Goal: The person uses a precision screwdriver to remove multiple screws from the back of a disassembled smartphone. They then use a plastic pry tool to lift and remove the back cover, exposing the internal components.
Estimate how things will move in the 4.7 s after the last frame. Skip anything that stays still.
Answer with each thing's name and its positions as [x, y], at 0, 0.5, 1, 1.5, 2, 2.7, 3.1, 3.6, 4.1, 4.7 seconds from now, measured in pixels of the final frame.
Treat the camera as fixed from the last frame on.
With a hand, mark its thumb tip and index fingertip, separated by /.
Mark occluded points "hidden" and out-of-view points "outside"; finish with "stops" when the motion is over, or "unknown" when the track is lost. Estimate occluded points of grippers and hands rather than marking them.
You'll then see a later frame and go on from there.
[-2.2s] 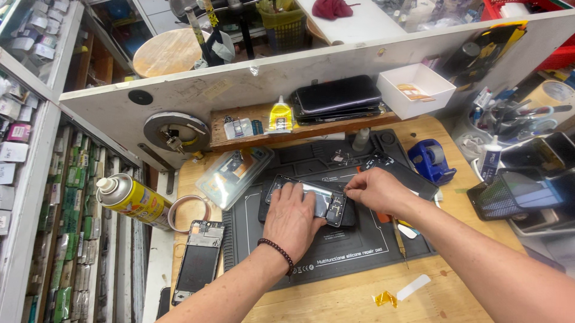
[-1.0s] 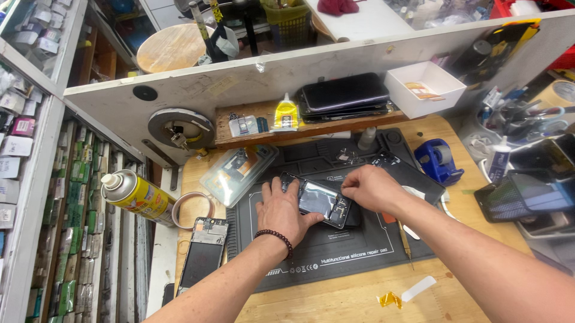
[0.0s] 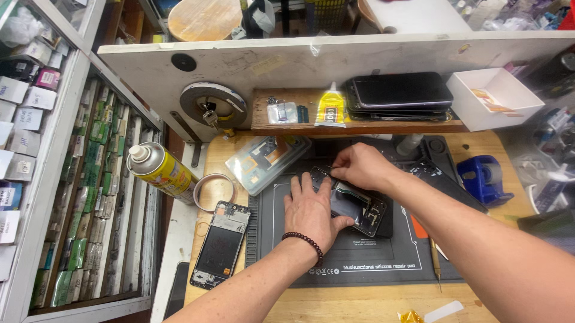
opened black smartphone: [349, 201] [347, 202] [350, 202] [349, 200] [348, 200] [347, 202] [348, 205] [350, 215] stops
thin metal tweezers: [333, 167] [356, 179] [324, 162] [321, 161] [320, 165] [322, 167] [369, 187] [383, 199] [396, 208] [401, 213]
left hand: [349, 223]/[324, 178] [351, 226]/[326, 180] [352, 224]/[325, 180] [350, 221]/[323, 176] [350, 222]/[323, 177] [351, 223]/[324, 183] [353, 226]/[325, 183] [357, 237]/[329, 198] [359, 241]/[347, 189] [361, 252]/[349, 199]
right hand: [333, 175]/[336, 169] [355, 187]/[359, 185] [325, 170]/[327, 163] [321, 167]/[322, 162] [320, 169]/[321, 163] [321, 171]/[323, 168] [365, 191]/[370, 193] [382, 208]/[386, 207] [391, 214]/[393, 213] [398, 218]/[400, 214]

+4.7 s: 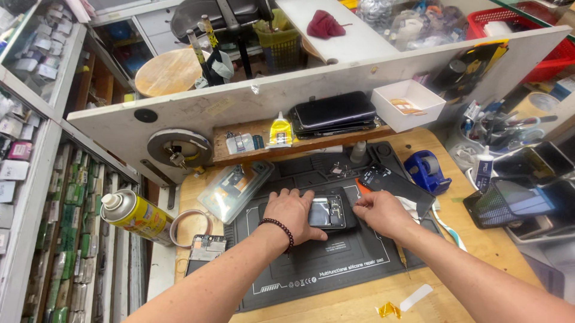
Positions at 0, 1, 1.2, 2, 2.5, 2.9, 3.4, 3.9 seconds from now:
thin metal tweezers: [358, 205] [349, 209] [348, 210] [336, 192] [339, 195] [350, 209] stops
left hand: [325, 242]/[309, 200] [333, 228]/[309, 202] stops
right hand: [356, 209]/[358, 207] [345, 212]/[344, 213] [346, 213]/[346, 213] [332, 193]/[335, 196] [336, 199]/[339, 197] [349, 210]/[349, 210] [346, 212]/[346, 214] [345, 213]/[344, 214]

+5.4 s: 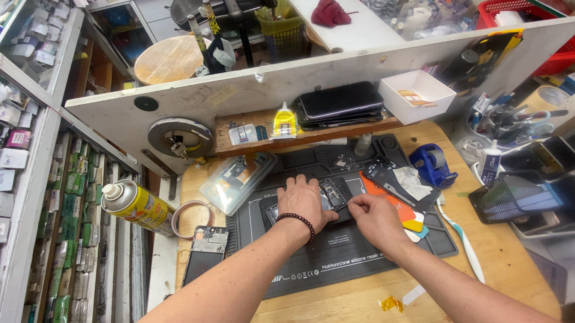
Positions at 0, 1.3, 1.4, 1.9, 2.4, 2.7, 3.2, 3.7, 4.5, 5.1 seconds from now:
thin metal tweezers: [352, 204] [348, 177] [345, 179] [323, 177] [300, 178] [291, 180] [337, 175] [351, 191] [354, 183] [355, 191]
left hand: [337, 220]/[313, 193] [327, 225]/[318, 190] [328, 225]/[321, 191] [329, 236]/[317, 201] [322, 231]/[313, 202] [322, 232]/[314, 203] [322, 232]/[317, 202] [326, 235]/[320, 207] [323, 202]/[312, 187] [288, 208]/[275, 214]
right hand: [350, 206]/[349, 207] [342, 184]/[346, 184] [341, 184]/[345, 184] [321, 185]/[324, 180] [300, 184]/[305, 177] [289, 187]/[293, 180] [334, 185]/[340, 180] [346, 198]/[357, 200] [350, 189]/[354, 196] [352, 196]/[354, 201]

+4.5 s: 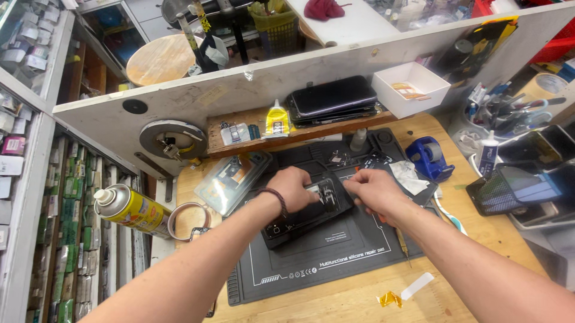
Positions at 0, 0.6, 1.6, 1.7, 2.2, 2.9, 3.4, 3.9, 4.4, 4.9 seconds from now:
opened black smartphone: [302, 208] [305, 203] [304, 202] [303, 201] hidden hidden [260, 201] [291, 200] [295, 196] [301, 199]
thin metal tweezers: [350, 179] [351, 186] [363, 217] stops
small white cleaning cloth: [409, 176] [409, 176] [377, 167] [338, 175] [94, 180] [56, 186] [156, 196] [266, 187] [284, 180] [312, 180]
yellow spray can: [134, 210] [134, 210] [134, 210] [134, 210] [126, 189] [126, 190] [133, 203] stops
left hand: [319, 199]/[307, 184] [283, 206]/[271, 212] [323, 215]/[299, 179] [308, 192]/[289, 179] [123, 187]/[58, 174] [112, 182]/[80, 178] [156, 229]/[148, 222] [281, 214]/[282, 213] [287, 214]/[287, 213] [290, 217]/[291, 217]
right hand: [346, 185]/[350, 192] [348, 191]/[350, 196] [372, 168]/[377, 166] [340, 171]/[345, 170] [112, 181]/[110, 173] [82, 184]/[78, 179] [172, 182]/[170, 175] [269, 184]/[268, 181] [288, 180]/[287, 177] [316, 178]/[314, 174]

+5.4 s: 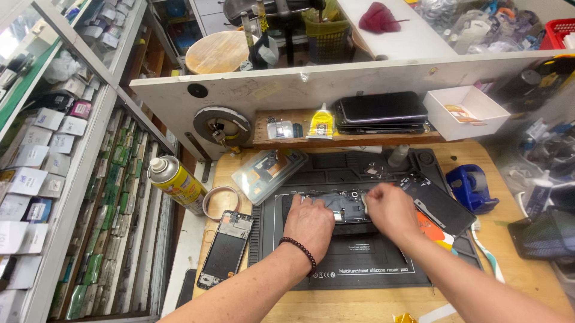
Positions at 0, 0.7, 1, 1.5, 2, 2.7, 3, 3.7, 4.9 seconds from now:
opened black smartphone: [333, 208] [334, 208] [331, 208] [335, 209] [325, 213] [332, 227] [328, 219] [329, 219] [331, 214]
small white cleaning cloth: [366, 203] [377, 211] [362, 243] [384, 219] [381, 217] [299, 196] [327, 203] [352, 205] [361, 203]
left hand: [319, 223]/[320, 224] [318, 223]/[319, 224] [332, 225]/[325, 217] [339, 223]/[328, 197] [317, 214]/[319, 217] [327, 246]/[315, 228] [324, 239]/[311, 227] [329, 240]/[315, 229] [344, 239]/[328, 211]
right hand: [368, 197]/[371, 198] [380, 206]/[382, 206] [361, 239]/[365, 236] [385, 212]/[383, 212] [379, 211]/[377, 210] [303, 194]/[302, 189] [330, 201]/[328, 197] [354, 206]/[354, 204] [362, 200]/[365, 198]

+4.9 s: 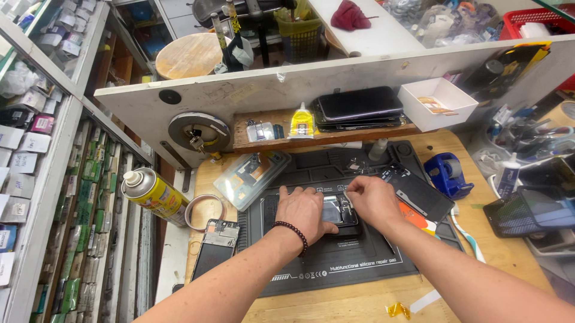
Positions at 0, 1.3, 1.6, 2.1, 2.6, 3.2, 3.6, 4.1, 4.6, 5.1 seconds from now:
small white cleaning cloth: [348, 196] [342, 194] [350, 216] [342, 199] [348, 203] [335, 185] [297, 190] [376, 188] [393, 191] [393, 191]
left hand: [335, 233]/[317, 207] [336, 231]/[318, 205] [338, 229]/[318, 204] [337, 230]/[317, 206] [339, 232]/[321, 203] [268, 223]/[262, 192] [306, 242]/[287, 199] [301, 232]/[285, 203] [315, 238]/[317, 246] [302, 213]/[305, 212]
right hand: [349, 193]/[351, 191] [343, 190]/[346, 186] [356, 220]/[354, 212] [343, 201]/[342, 194] [350, 209]/[351, 204] [336, 183]/[335, 178] [298, 189]/[298, 186] [375, 186]/[383, 187] [334, 240]/[324, 186] [366, 204]/[371, 191]

